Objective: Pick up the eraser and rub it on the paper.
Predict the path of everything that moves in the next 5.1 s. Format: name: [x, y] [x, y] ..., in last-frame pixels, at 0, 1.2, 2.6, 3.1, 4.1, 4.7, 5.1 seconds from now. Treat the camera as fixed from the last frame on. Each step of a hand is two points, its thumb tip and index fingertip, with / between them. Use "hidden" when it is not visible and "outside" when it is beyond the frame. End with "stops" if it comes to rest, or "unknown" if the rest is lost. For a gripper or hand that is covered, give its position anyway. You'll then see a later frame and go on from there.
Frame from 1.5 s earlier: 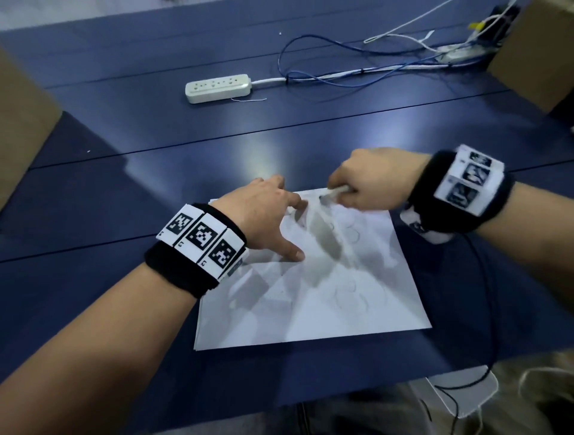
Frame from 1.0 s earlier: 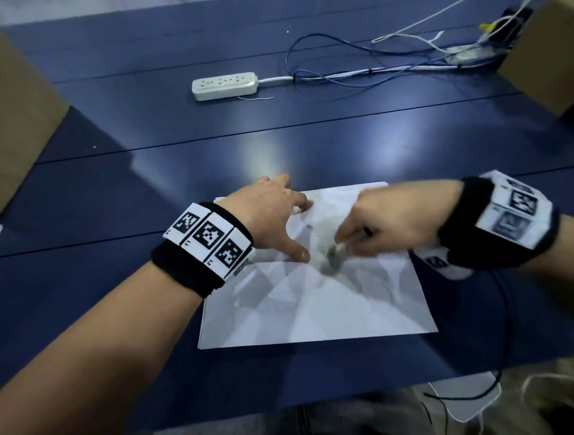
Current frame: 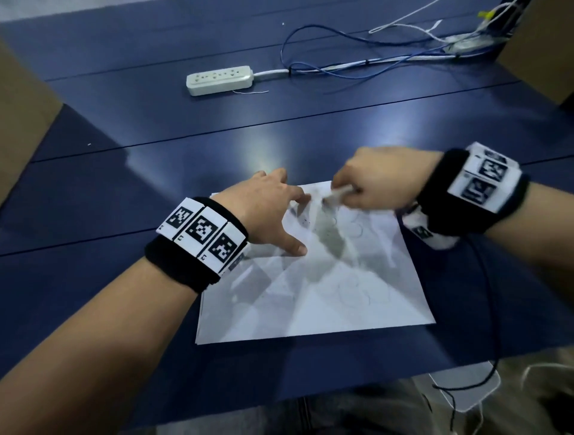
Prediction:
white stick eraser: [339, 194] [343, 188] [352, 217] [356, 234] [347, 180] [353, 234] [360, 240]
left hand: [308, 252]/[307, 200] [317, 243]/[302, 208] [318, 244]/[305, 205] [319, 244]/[307, 199] [319, 243]/[310, 203] [320, 244]/[315, 194] [327, 246]/[321, 195]
right hand: [340, 202]/[346, 200] [343, 194]/[346, 195] [348, 227]/[361, 222] [358, 245]/[369, 240] [345, 188]/[357, 190] [351, 240]/[368, 238] [358, 248]/[365, 244]

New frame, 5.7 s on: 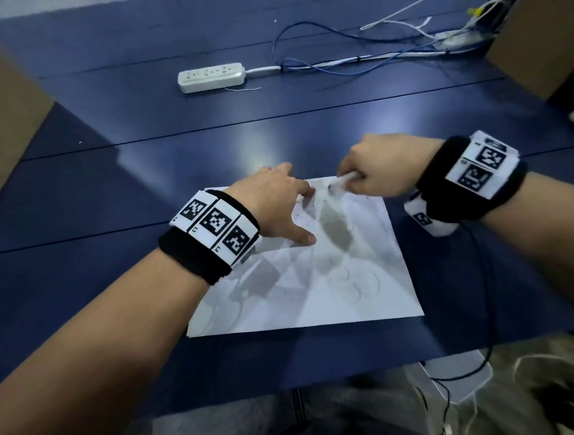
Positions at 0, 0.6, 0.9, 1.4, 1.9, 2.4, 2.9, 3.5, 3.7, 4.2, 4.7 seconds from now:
white stick eraser: [344, 180] [351, 227] [344, 182] [354, 229] [353, 219] [344, 179] [352, 181] [356, 221] [356, 186] [361, 235] [356, 207]
right hand: [343, 185]/[350, 189] [349, 231]/[346, 233] [343, 189]/[346, 189] [351, 234]/[355, 231] [348, 223]/[353, 221] [344, 183]/[349, 185] [349, 187]/[362, 190] [349, 229]/[368, 225] [359, 190]/[375, 192] [357, 246]/[377, 238] [355, 213]/[367, 210]

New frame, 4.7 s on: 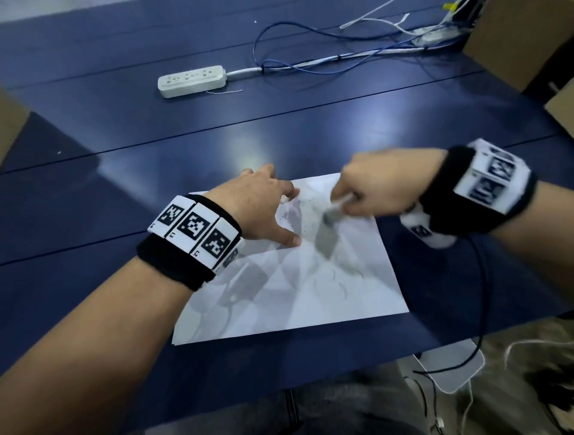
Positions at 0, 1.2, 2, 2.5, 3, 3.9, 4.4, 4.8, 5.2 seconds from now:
white stick eraser: [339, 206] [342, 183] [334, 193] [341, 180] [350, 221] [359, 221] [356, 243] [344, 270] [309, 247]
left hand: [304, 240]/[298, 193] [304, 241]/[300, 192] [304, 240]/[299, 193] [303, 241]/[298, 194] [303, 242]/[297, 193] [302, 241]/[295, 193] [302, 242]/[295, 188] [289, 301]/[286, 240] [277, 314]/[273, 256]
right hand: [337, 213]/[351, 209] [339, 193]/[351, 193] [333, 200]/[350, 199] [339, 186]/[352, 186] [348, 220]/[373, 212] [360, 223]/[377, 223] [350, 244]/[354, 247] [338, 273]/[340, 275] [303, 251]/[313, 247]

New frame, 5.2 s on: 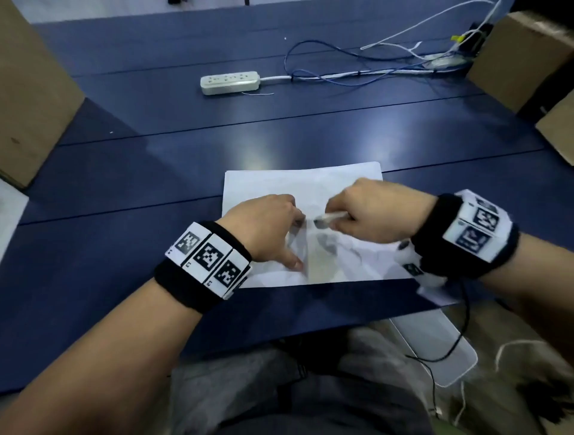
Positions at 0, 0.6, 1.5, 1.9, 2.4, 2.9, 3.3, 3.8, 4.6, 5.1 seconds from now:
white stick eraser: [333, 218] [334, 222] [327, 256] [325, 255] [335, 226] [341, 209] [338, 209] [339, 238] [348, 241] [347, 253]
left hand: [303, 270]/[299, 228] [302, 268]/[293, 229] [305, 268]/[289, 233] [306, 268]/[288, 233] [305, 268]/[294, 228] [313, 266]/[302, 225] [314, 266]/[308, 221] [313, 268]/[306, 223] [316, 266]/[317, 215] [316, 267]/[315, 218]
right hand: [329, 219]/[335, 220] [335, 224]/[345, 223] [330, 259]/[338, 257] [326, 260]/[335, 259] [334, 228]/[343, 229] [340, 209]/[351, 209] [340, 209]/[349, 209] [343, 241]/[351, 238] [350, 245]/[362, 243] [346, 254]/[355, 252]

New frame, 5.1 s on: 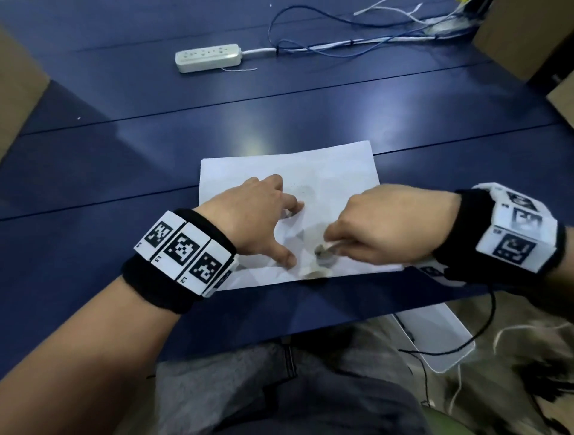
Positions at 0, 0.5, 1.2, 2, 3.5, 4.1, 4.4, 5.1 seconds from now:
white stick eraser: [333, 248] [337, 202] [342, 251] [347, 245] [355, 262] [350, 190] [358, 233] [360, 257]
left hand: [299, 264]/[300, 208] [298, 263]/[301, 208] [298, 264]/[300, 208] [298, 263]/[300, 209] [318, 268]/[302, 215] [317, 267]/[312, 212] [317, 267]/[312, 211] [321, 257]/[315, 208]
right hand: [331, 250]/[342, 246] [338, 203]/[354, 205] [340, 256]/[350, 250] [345, 247]/[356, 243] [362, 277]/[361, 273] [355, 193]/[364, 195] [357, 236]/[365, 234] [363, 267]/[368, 264]

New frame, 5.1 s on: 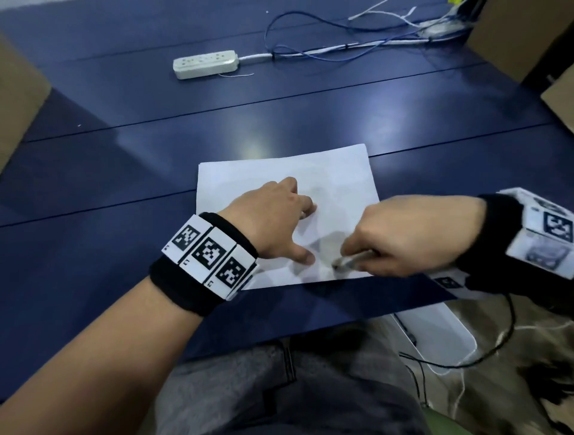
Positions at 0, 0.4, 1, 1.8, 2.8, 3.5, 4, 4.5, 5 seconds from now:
white stick eraser: [354, 258] [347, 260] [354, 201] [353, 197] [360, 253] [358, 235] [358, 248] [354, 203] [357, 191]
left hand: [316, 259]/[310, 210] [316, 259]/[310, 210] [316, 259]/[313, 209] [316, 259]/[313, 212] [316, 261]/[315, 210] [315, 262]/[315, 210] [316, 260]/[320, 205] [329, 256]/[319, 208] [329, 254]/[319, 212]
right hand: [357, 269]/[362, 265] [352, 271]/[361, 268] [353, 205]/[371, 205] [351, 203]/[362, 205] [369, 264]/[368, 262] [360, 238]/[363, 237] [362, 258]/[360, 254] [356, 210]/[368, 211] [353, 195]/[375, 197]

